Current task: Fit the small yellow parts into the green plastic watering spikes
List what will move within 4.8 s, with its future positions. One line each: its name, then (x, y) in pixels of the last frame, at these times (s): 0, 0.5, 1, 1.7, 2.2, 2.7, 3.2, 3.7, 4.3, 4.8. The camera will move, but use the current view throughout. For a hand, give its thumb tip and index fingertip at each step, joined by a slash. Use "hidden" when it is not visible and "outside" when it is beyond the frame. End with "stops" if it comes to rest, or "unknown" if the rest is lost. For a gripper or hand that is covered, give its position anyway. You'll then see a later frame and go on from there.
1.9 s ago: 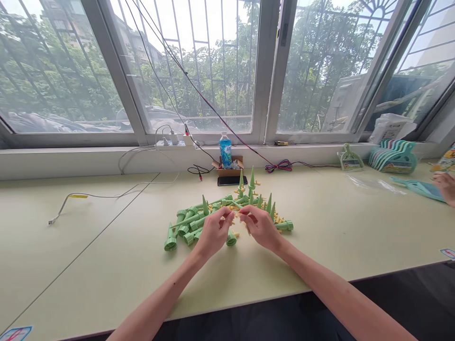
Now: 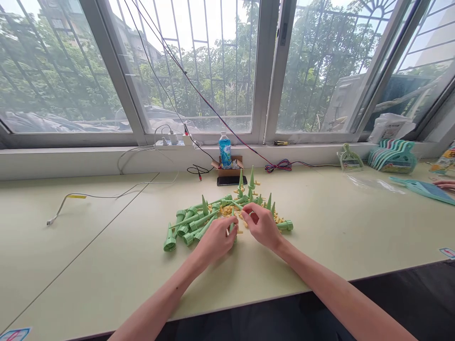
green plastic watering spike: (231, 232) (231, 224) (231, 217) (229, 223) (226, 221) stops
small yellow valve part: (241, 213) (241, 212) (244, 210) (243, 210) (241, 215) (239, 216) (237, 218) stops
left hand: (237, 226)/(240, 231) (233, 214)/(237, 214) (239, 219)/(237, 212) (238, 213)/(234, 218) (232, 213)/(230, 220) stops
right hand: (243, 212)/(243, 216) (243, 212)/(243, 215) (245, 209)/(245, 213) (245, 211)/(245, 213) (243, 215)/(242, 218) (242, 218)/(241, 221) (239, 220)/(239, 222) (238, 221)/(236, 223) stops

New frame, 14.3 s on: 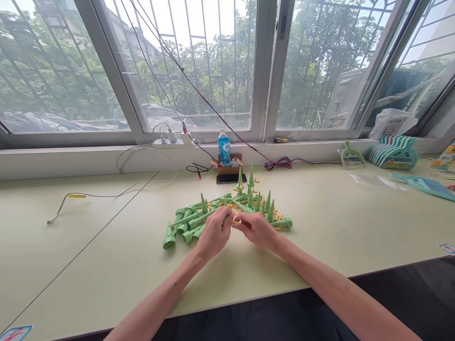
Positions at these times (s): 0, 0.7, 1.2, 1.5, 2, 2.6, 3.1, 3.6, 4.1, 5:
green plastic watering spike: (225, 222) (224, 222) (225, 223) (225, 222) (225, 223) (225, 223) (225, 223) (225, 223) (224, 221) (233, 237)
left hand: (231, 214)/(231, 223) (231, 214)/(231, 223) (232, 215)/(232, 224) (232, 214)/(231, 224) (232, 215)/(232, 225) (232, 215)/(231, 224) (232, 215)/(232, 224) (233, 216)/(233, 224) (231, 213)/(231, 223) (243, 233)/(249, 236)
right hand: (235, 225)/(235, 228) (234, 226)/(234, 226) (235, 226)/(239, 231) (234, 226)/(234, 224) (235, 226)/(237, 229) (234, 227)/(235, 225) (235, 227)/(238, 230) (235, 227)/(240, 231) (235, 224)/(234, 224) (243, 213)/(242, 219)

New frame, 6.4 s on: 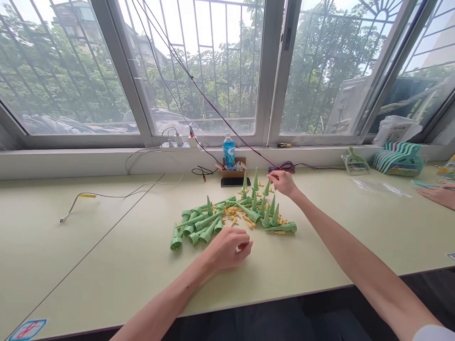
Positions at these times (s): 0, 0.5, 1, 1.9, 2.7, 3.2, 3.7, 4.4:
green plastic watering spike: (250, 214) (250, 214) (250, 214) hidden (238, 196) (239, 188) (241, 208) (240, 213)
left hand: (250, 242)/(240, 254) (249, 243)/(239, 253) (248, 244)/(237, 251) (247, 244)/(237, 251) (244, 236)/(238, 247) (242, 225)/(235, 237) (240, 219)/(237, 213) (243, 222)/(240, 216)
right hand: (268, 176)/(268, 182) (265, 181)/(266, 187) (267, 177)/(267, 181) (249, 212)/(243, 212) (241, 203)/(241, 199) (238, 195)/(237, 185) (241, 204)/(242, 199) (243, 202)/(240, 198)

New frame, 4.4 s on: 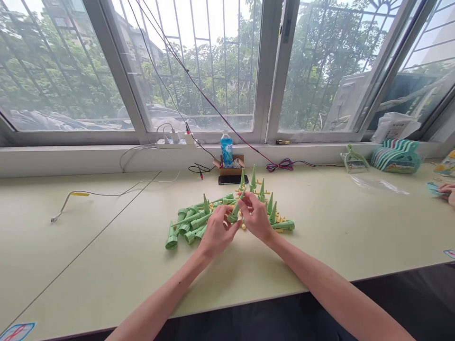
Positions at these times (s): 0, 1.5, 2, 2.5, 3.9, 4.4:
green plastic watering spike: (235, 212) (223, 200) (222, 199) (225, 199) (227, 210) (226, 224)
small yellow valve part: hidden hidden hidden hidden (229, 209) (235, 198)
left hand: (240, 220)/(237, 215) (229, 203)/(228, 212) (228, 204)/(226, 213) (230, 205)/(228, 214) (231, 216)/(226, 212) (232, 227)/(230, 226)
right hand: (240, 200)/(237, 196) (236, 217)/(234, 218) (241, 221)/(238, 219) (234, 218)/(235, 223) (234, 215)/(234, 218) (236, 207)/(236, 210)

